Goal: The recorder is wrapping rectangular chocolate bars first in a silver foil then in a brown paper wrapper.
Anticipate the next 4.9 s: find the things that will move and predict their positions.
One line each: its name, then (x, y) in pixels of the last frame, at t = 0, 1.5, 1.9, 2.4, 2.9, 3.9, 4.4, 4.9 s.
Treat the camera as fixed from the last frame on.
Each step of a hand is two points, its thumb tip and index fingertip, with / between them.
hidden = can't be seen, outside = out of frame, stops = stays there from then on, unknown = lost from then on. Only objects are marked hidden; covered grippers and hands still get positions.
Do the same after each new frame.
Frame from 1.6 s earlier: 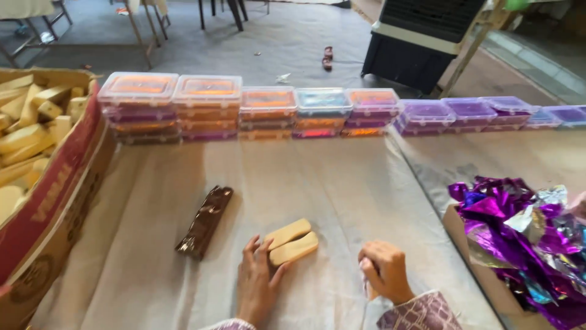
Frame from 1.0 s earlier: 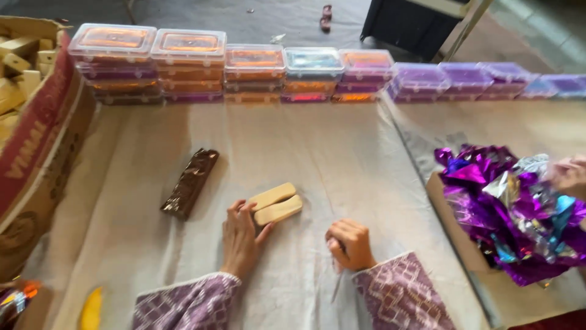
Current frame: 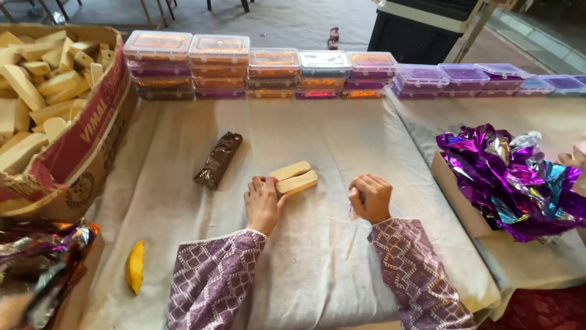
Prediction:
pale wooden block: (297, 183) (306, 191) (314, 188) stops
pink cloth: (354, 205) (314, 191) (305, 198) (305, 198) (306, 196) (314, 187) (327, 183) (329, 184)
left hand: (287, 197)/(274, 179) (299, 204)/(293, 188) stops
right hand: (356, 187)/(355, 190) (312, 199)/(307, 182) (306, 208)/(299, 188) (306, 208)/(300, 195) (304, 201)/(302, 191) (309, 199)/(305, 192) (319, 187)/(317, 181) (322, 190)/(320, 185)

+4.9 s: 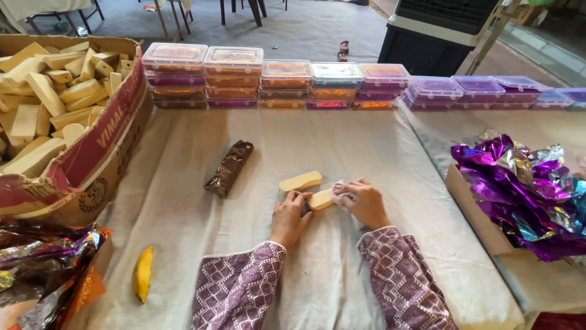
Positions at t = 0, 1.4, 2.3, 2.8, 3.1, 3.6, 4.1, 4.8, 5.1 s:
pink cloth: (343, 192) (329, 196) (327, 199) (322, 194) (339, 186) (322, 197) (317, 200) (330, 193) (340, 188)
left hand: (313, 214)/(310, 194) (324, 205)/(313, 178) (254, 170)/(305, 172) (316, 208)/(309, 194) stops
right hand: (336, 197)/(334, 192) (323, 207)/(320, 198) (323, 205)/(319, 197) (325, 206)/(319, 193) (336, 194)/(332, 186) (326, 204)/(323, 197) (313, 209)/(309, 201) (329, 197)/(329, 191) (331, 192)/(330, 188)

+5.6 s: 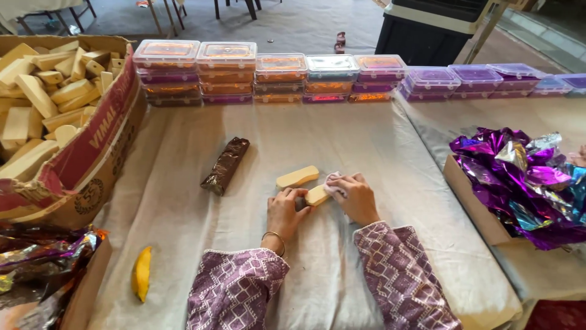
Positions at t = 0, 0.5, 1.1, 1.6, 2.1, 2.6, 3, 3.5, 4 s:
pink cloth: (335, 185) (339, 183) (325, 190) (320, 194) (328, 185) (340, 180) (321, 185) (332, 180) (332, 180)
left hand: (311, 208)/(306, 193) (313, 208)/(306, 192) (312, 208)/(305, 192) (316, 205)/(307, 191) (316, 206)/(308, 191) (313, 204)/(307, 187) (305, 200)/(301, 182) stops
right hand: (331, 190)/(330, 183) (331, 187)/(330, 181) (325, 195)/(320, 189) (321, 200)/(316, 192) (323, 198)/(317, 190) (334, 186)/(332, 176) (316, 198)/(309, 192) (324, 191)/(320, 180) (333, 188)/(327, 177)

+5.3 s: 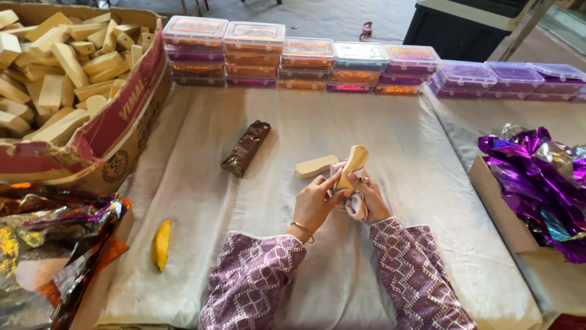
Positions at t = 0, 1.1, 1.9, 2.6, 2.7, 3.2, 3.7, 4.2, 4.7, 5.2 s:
pale wooden block: (352, 170) (335, 175) (374, 197) (326, 178) (333, 177) (344, 175) (356, 185) (368, 194) (336, 167) (362, 188)
pink cloth: (355, 199) (365, 175) (395, 171) (346, 195) (354, 191) (358, 186) (380, 178) (380, 176) (349, 189) (381, 177)
left hand: (346, 192)/(341, 172) (317, 171)/(302, 160) (363, 215)/(358, 197) (344, 198)/(312, 151) (342, 194)/(320, 152) (355, 209)/(348, 168) (342, 199)/(337, 170) (361, 216)/(355, 202) (339, 197)/(314, 154) (349, 199)/(346, 182)
right hand: (351, 174)/(344, 162) (401, 163)/(371, 153) (384, 159)/(384, 160) (341, 190)/(338, 175) (347, 190)/(343, 183) (359, 179)/(358, 169) (371, 169)/(371, 167) (380, 166)/(373, 163) (341, 183)/(343, 174) (374, 166)/(374, 165)

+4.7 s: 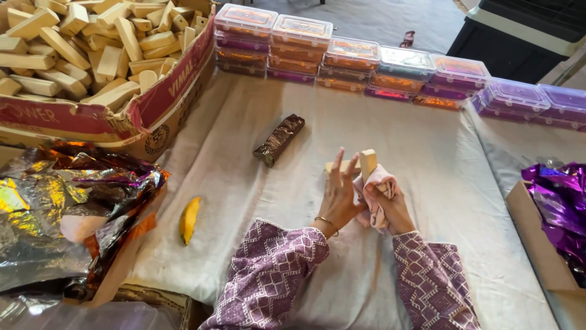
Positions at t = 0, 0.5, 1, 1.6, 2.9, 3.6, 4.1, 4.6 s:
pale wooden block: (369, 170) (393, 194) (396, 207) (363, 170) (379, 220) (371, 194) (388, 186) (388, 202)
pink cloth: (379, 193) (414, 185) (413, 180) (389, 195) (401, 186) (388, 191) (403, 184) (399, 183)
left hand: (369, 200)/(352, 153) (379, 204)/(378, 186) (390, 228)/(393, 201) (367, 197)/(345, 150) (377, 246)/(398, 195) (369, 185)/(361, 162) (379, 197)/(378, 188) (387, 224)/(395, 180)
right hand: (372, 187)/(374, 178) (408, 173)/(408, 173) (413, 176)/(411, 170) (384, 181)/(385, 177) (409, 175)/(391, 174) (378, 189)/(377, 185) (433, 180)/(410, 168) (400, 180)/(395, 175)

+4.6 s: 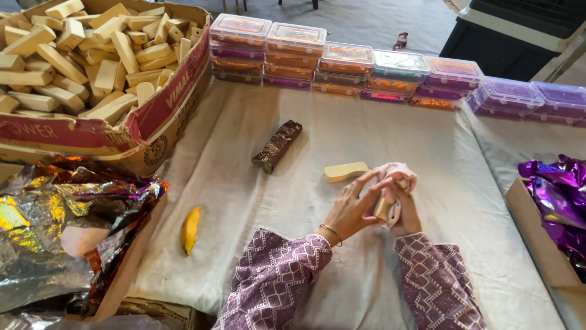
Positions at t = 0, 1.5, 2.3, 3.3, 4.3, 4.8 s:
pale wooden block: (385, 204) (358, 173) (387, 175) stops
pale wooden block: (346, 171) (346, 171) (351, 161) (351, 172) (353, 190) (406, 206)
pink cloth: (395, 184) (375, 196) (412, 177) (373, 192) (371, 204) (423, 180)
left hand: (385, 226)/(390, 181) (367, 202)/(345, 154) (350, 174)/(343, 163) (367, 192)/(332, 152) (369, 208)/(355, 159) (395, 226)/(403, 194)
right hand: (396, 181)/(390, 176) (369, 189)/(367, 185) (415, 172)/(413, 169) (371, 185)/(367, 179) (365, 196)/(362, 188) (422, 175)/(420, 170)

